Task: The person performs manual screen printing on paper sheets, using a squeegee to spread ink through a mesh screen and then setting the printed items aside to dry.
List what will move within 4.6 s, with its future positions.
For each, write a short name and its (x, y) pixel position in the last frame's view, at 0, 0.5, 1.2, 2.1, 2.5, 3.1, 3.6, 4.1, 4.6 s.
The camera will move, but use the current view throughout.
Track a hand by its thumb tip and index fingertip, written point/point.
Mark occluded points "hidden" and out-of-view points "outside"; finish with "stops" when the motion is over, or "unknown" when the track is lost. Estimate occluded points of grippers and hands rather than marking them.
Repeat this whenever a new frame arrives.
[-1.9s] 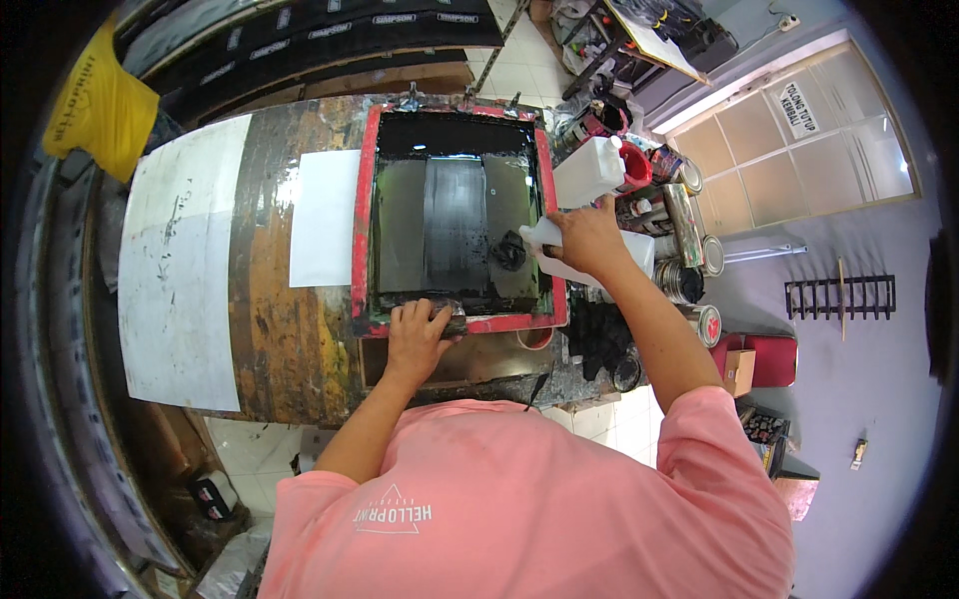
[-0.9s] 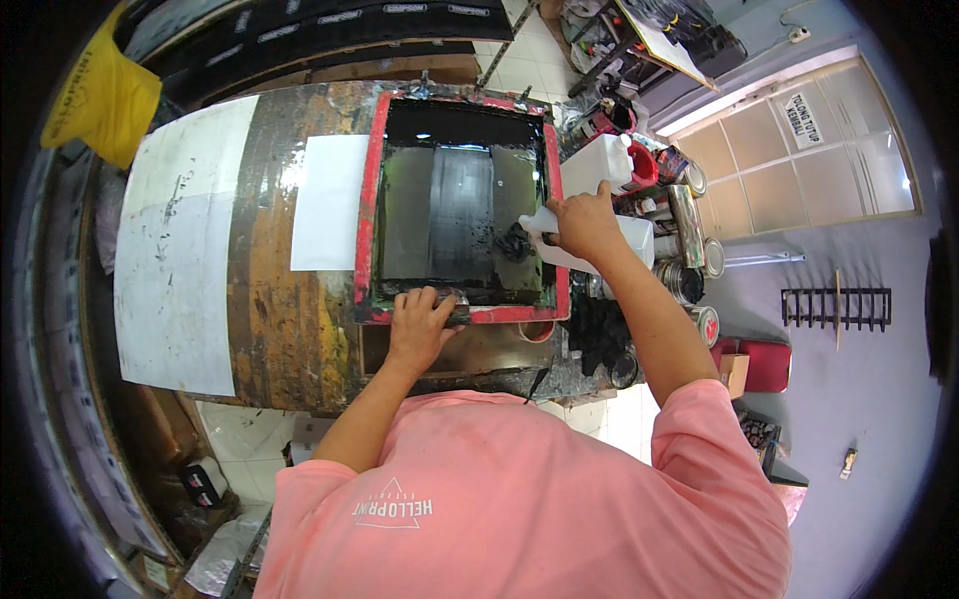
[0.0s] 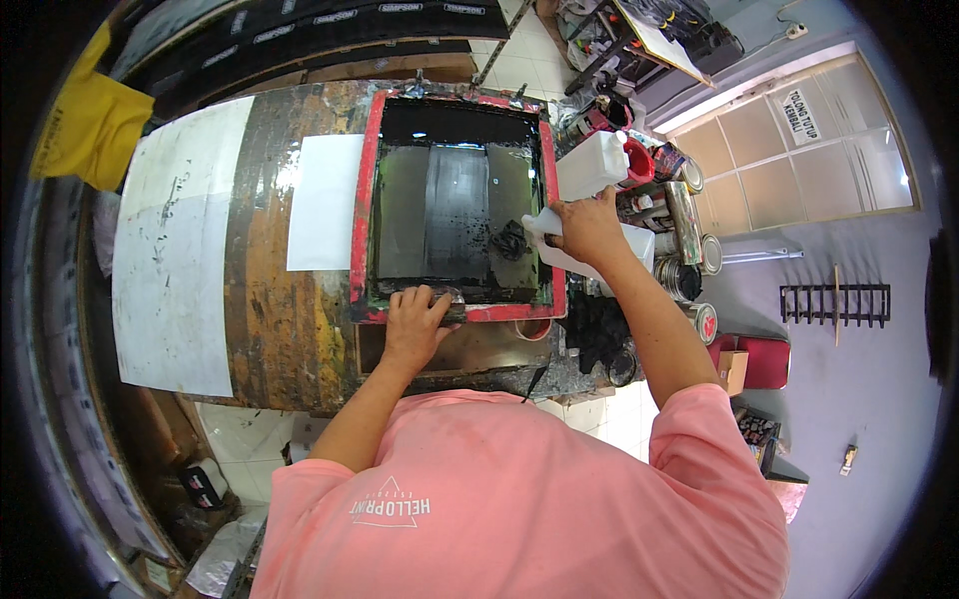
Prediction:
white plastic jerrycan with ink smudge: (595, 246) (587, 252) (580, 276) (626, 201) stops
small ink-soaked black rag: (508, 241) (508, 241) (508, 241) (508, 241) (508, 241) (509, 248) (497, 165) (481, 167) (485, 174)
left hand: (453, 328)/(448, 297) (452, 328)/(449, 297) (450, 330)/(447, 298) (437, 331)/(439, 299) (430, 330)/(442, 302) (414, 342)/(425, 305) (412, 343)/(425, 308) (415, 340)/(428, 307) (420, 331)/(427, 309)
right hand: (556, 239)/(560, 212) (551, 247)/(559, 213) (562, 257)/(579, 225) (610, 216)/(654, 216) (615, 244)/(657, 234) (513, 255)/(507, 238) (506, 175)/(496, 168) (492, 178)/(484, 173) (487, 197)/(479, 189)

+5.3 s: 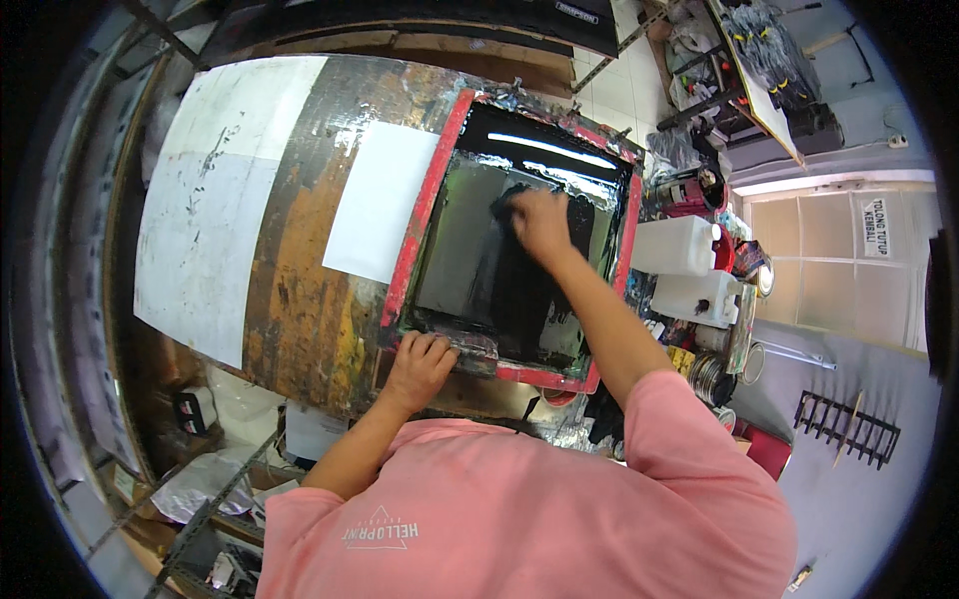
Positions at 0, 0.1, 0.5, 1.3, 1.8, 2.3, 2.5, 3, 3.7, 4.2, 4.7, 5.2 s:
small ink-soaked black rag: (511, 205) (480, 279) (506, 187) (454, 287) (444, 284) (575, 218) (478, 185) (585, 212) (591, 215) (566, 285) (557, 340) (556, 333)
left hand: (448, 364)/(454, 351) (447, 366)/(452, 353) (450, 364)/(453, 352) (444, 372)/(455, 352) (444, 376)/(455, 354) (439, 376)/(450, 350) (434, 378)/(447, 351) (433, 379)/(446, 352) (436, 378)/(447, 349) (433, 376)/(445, 347) (435, 376)/(448, 347) (442, 372)/(449, 348)
right hand: (520, 220)/(513, 211) (499, 281)/(488, 274) (510, 203)/(504, 195) (471, 279)/(462, 275) (457, 290)/(450, 289) (573, 218)/(571, 211) (483, 197)/(477, 195) (582, 213)/(576, 208) (597, 216)/(594, 206) (569, 292)/(562, 287) (568, 334)/(563, 328) (561, 339)/(556, 331)

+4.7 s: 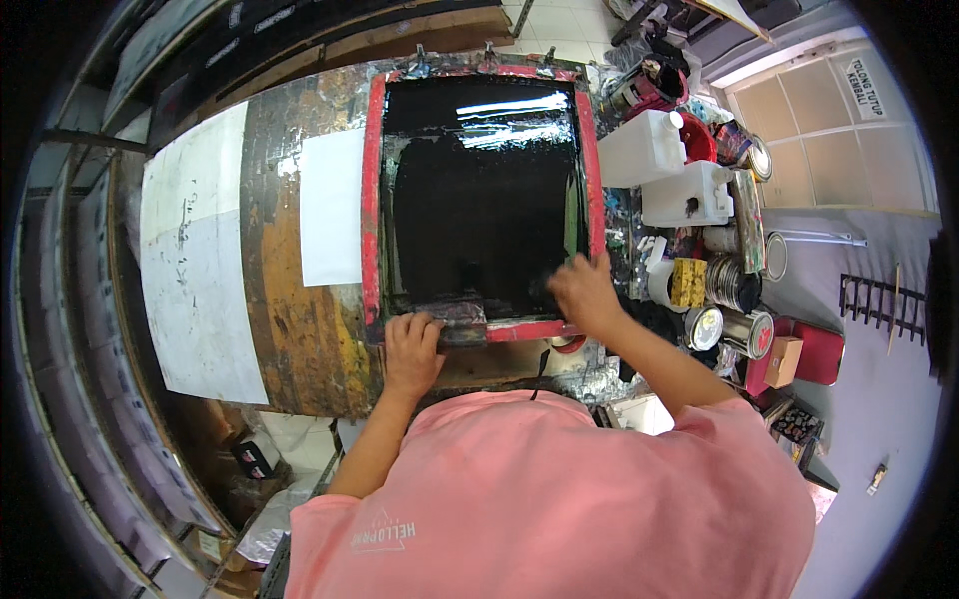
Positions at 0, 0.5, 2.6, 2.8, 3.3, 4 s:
small ink-soaked black rag: (550, 285) (545, 276) (549, 178) (523, 155) (534, 159) (500, 257)
right hand: (564, 275)/(558, 271) (558, 283)/(550, 275) (557, 179)/(549, 171) (522, 158)/(514, 158) (562, 165)/(550, 155) (533, 266)/(520, 260)

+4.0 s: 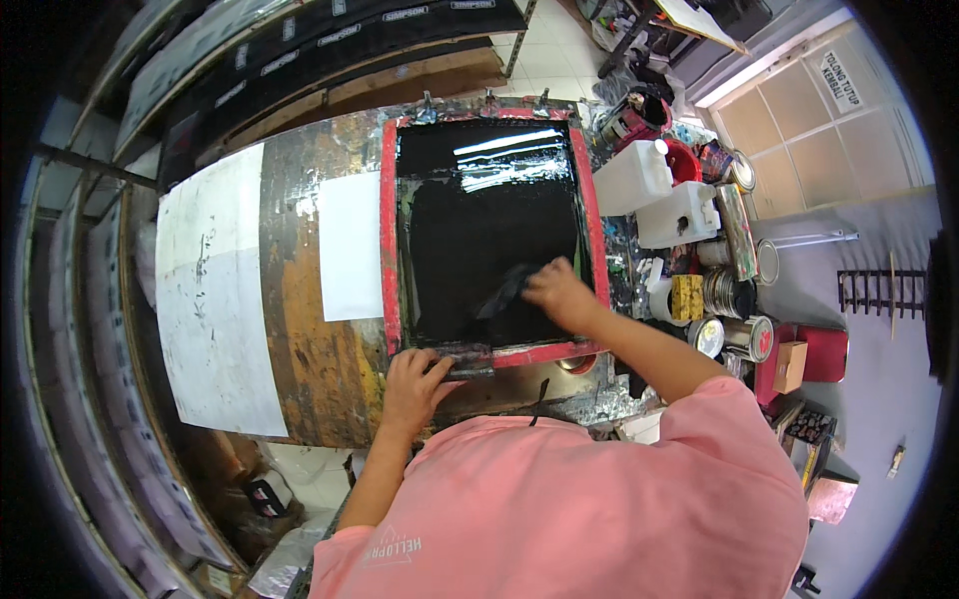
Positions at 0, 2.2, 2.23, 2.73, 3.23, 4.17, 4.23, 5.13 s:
small ink-soaked black rag: (509, 289) (536, 208) (534, 199) (460, 288) (540, 288) (640, 346) (637, 339) hidden
left hand: (454, 385)/(448, 361) (454, 387)/(448, 362) (454, 389)/(448, 363) (444, 382)/(439, 359) (436, 371)/(431, 350) (442, 365)/(436, 343) stops
right hand: (541, 296)/(528, 291) (535, 208)/(526, 207) (531, 201)/(523, 200) (460, 311)/(459, 314) (531, 302)/(523, 298) (633, 358)/(641, 338) (633, 353)/(636, 333) (642, 347)/(647, 339)

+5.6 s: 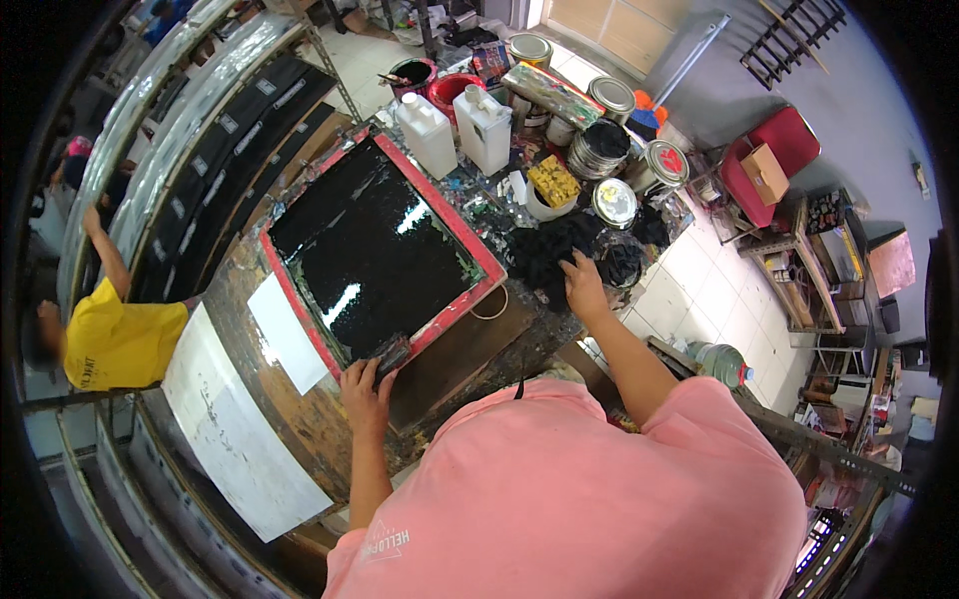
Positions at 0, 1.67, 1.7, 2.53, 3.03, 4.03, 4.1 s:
ink-stained squeegee: (387, 358) (431, 297) (437, 287) (416, 241) (362, 161) (419, 319) (414, 316)
left hand: (391, 374)/(375, 359) (389, 353)/(364, 340) (386, 358)/(359, 347) (348, 413)/(374, 404) (357, 418)/(379, 409) (352, 395)/(379, 387) (353, 395)/(380, 387)
right hand: (570, 273)/(562, 258) (443, 291)/(427, 287) (451, 282)/(434, 278) (423, 241)/(405, 237) (371, 167)/(356, 165) (425, 316)/(407, 311) (422, 314)/(405, 309)

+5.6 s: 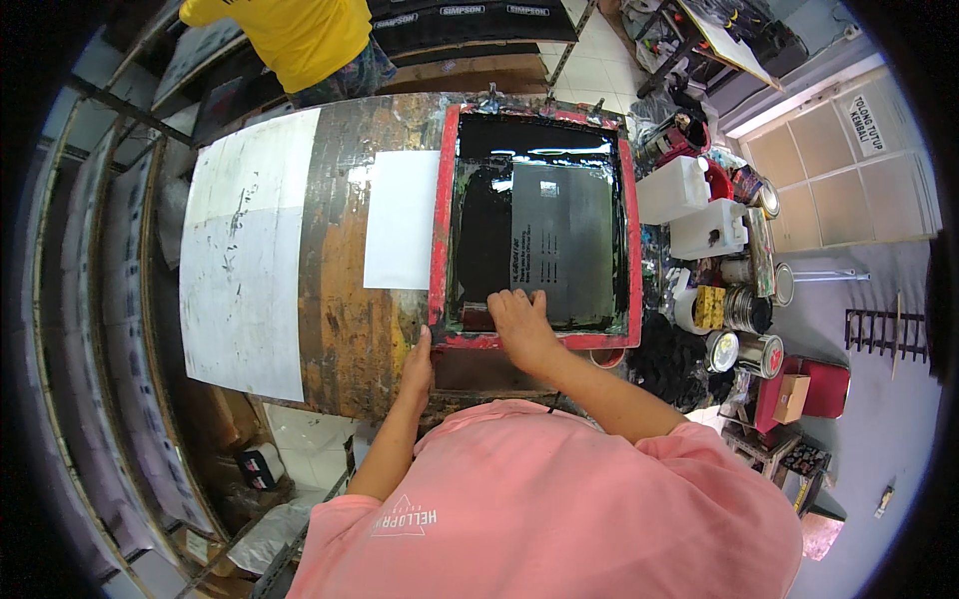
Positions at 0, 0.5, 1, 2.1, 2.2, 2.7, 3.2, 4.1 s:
ink-stained squeegee: (498, 314) (491, 207) (490, 139) (517, 217) (534, 259) (564, 326) (613, 319) (707, 360)
left hand: (423, 326)/(444, 336) (422, 332)/(443, 343) (421, 334)/(440, 343) (415, 335)/(421, 339) (436, 340)/(431, 336) (542, 334)/(546, 331) (600, 331)/(600, 314) (731, 339)/(717, 339)
right hand: (506, 325)/(495, 305) (494, 213)/(488, 201) (498, 148)/(486, 134) (531, 227)/(522, 202) (547, 271)/(539, 246) (570, 372)/(569, 352) (686, 402)/(700, 393) (720, 403)/(730, 392)

